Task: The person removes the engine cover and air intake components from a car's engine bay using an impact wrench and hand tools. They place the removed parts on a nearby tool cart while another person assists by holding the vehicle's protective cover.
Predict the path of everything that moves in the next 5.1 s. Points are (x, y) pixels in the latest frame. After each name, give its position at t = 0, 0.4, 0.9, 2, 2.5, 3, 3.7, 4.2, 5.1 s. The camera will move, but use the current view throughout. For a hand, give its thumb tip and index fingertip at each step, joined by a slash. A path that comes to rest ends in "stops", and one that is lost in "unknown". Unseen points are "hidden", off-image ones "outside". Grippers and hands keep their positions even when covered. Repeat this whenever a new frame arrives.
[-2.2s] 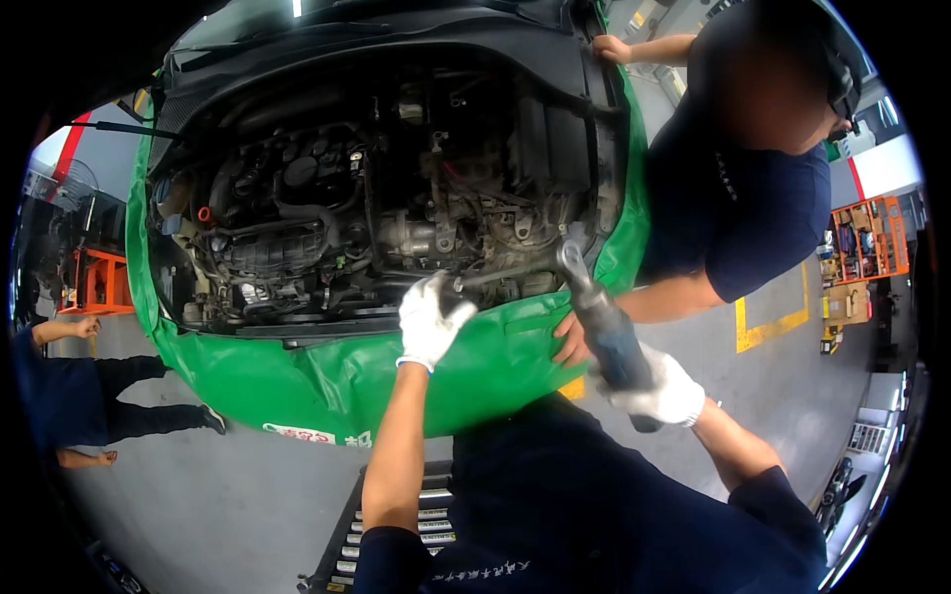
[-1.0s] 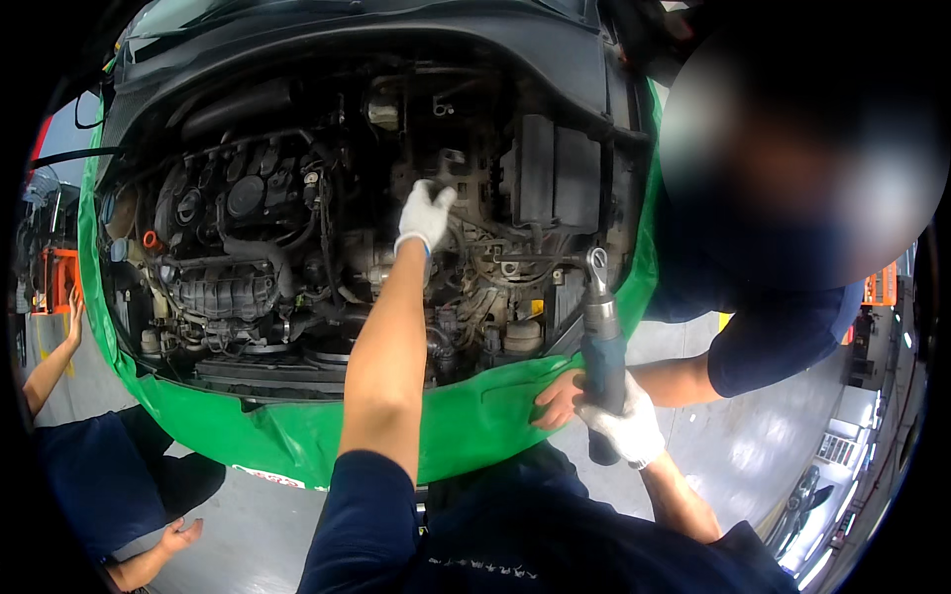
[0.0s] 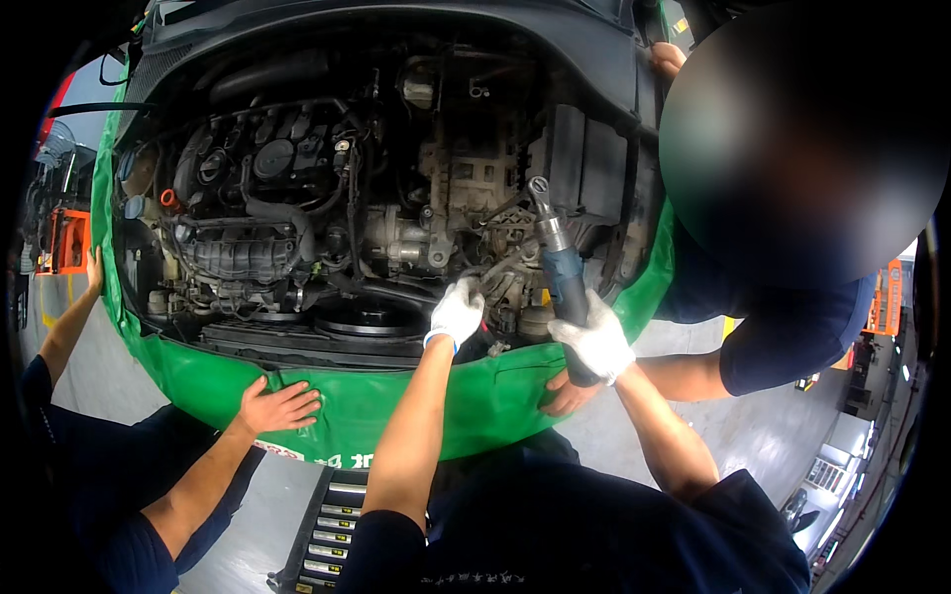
blue cordless ratchet wrench: (563, 279) (546, 297) (543, 280) (554, 272) (546, 292) (612, 343) (604, 331) (606, 317) (609, 331)
red-tipped battery cable: (481, 276) (487, 250) hidden hidden (460, 205) stops
left hand: (477, 296)/(473, 283) (491, 264)/(475, 229) (547, 171)/(534, 183) (538, 172)/(525, 186) (529, 180)/(527, 196) (643, 257)/(628, 260) (624, 236)/(612, 250) (633, 228)/(619, 238) (633, 240)/(618, 247)
right hand: (550, 325)/(566, 301) (539, 343)/(560, 307) (530, 317)/(551, 293) (555, 317)/(568, 287) (545, 334)/(561, 301) (591, 382)/(604, 353) (581, 369)/(600, 344) (582, 353)/(595, 336) (582, 367)/(597, 349)

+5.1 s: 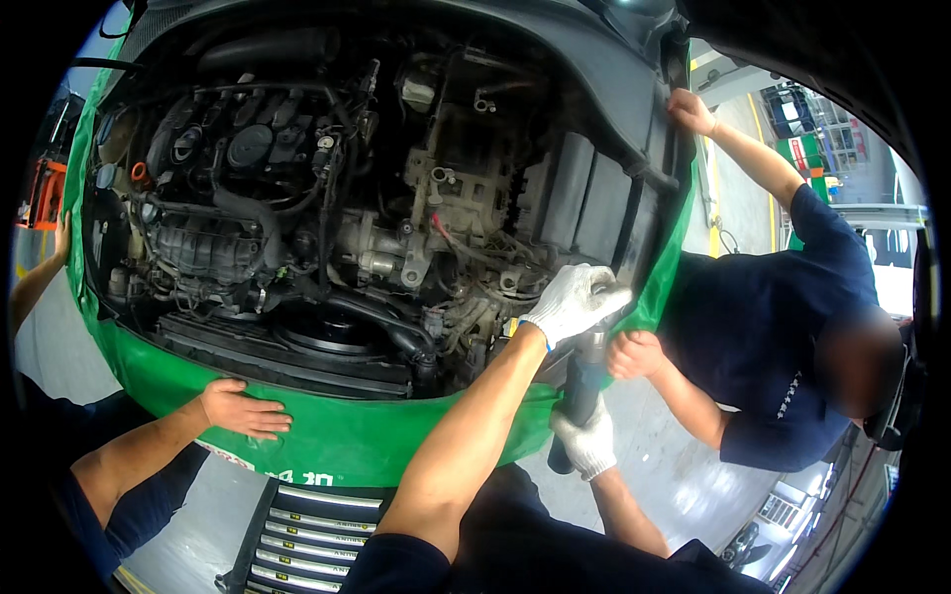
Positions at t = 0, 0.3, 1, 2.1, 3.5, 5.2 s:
blue cordless ratchet wrench: (584, 379) (587, 381) (601, 217) (551, 169) (551, 157) outside
left hand: (626, 292)/(608, 295) (635, 287)/(615, 290) (474, 300)/(453, 282) (381, 359)/(367, 364) (381, 352)/(366, 359) outside
right hand: (552, 413)/(570, 395) (562, 417)/(579, 400) (581, 279)/(600, 256) (537, 209)/(552, 201) (540, 198)/(557, 186) outside

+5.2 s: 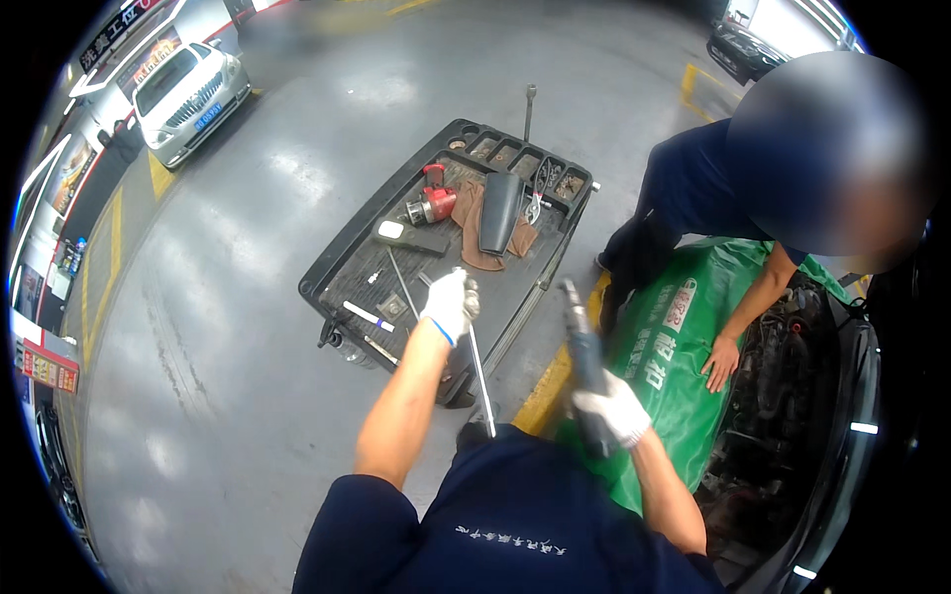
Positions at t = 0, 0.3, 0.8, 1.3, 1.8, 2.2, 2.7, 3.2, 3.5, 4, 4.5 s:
blue cordless ratchet wrench: (587, 367) (490, 313) (462, 285) hidden hidden hidden hidden hidden hidden hidden hidden
long steel socket extension bar: (478, 364) (463, 305) hidden hidden hidden hidden hidden hidden hidden hidden hidden
left hand: (460, 271)/(467, 280) (455, 236)/(461, 232) (468, 299)/(464, 278) (616, 355)/(618, 334) (699, 395)/(671, 381) (692, 400)/(669, 385) (710, 367)/(689, 378) (715, 360)/(698, 376) (714, 359)/(699, 375) unknown
right hand: (574, 400)/(576, 380) (479, 334)/(492, 334) (475, 337)/(484, 325) (647, 452)/(644, 449) (707, 498)/(702, 497) (715, 499)/(691, 497) (710, 490)/(691, 488) (710, 490)/(694, 489) (709, 492)/(694, 488) (706, 494)/(694, 487) (710, 491)/(696, 479)

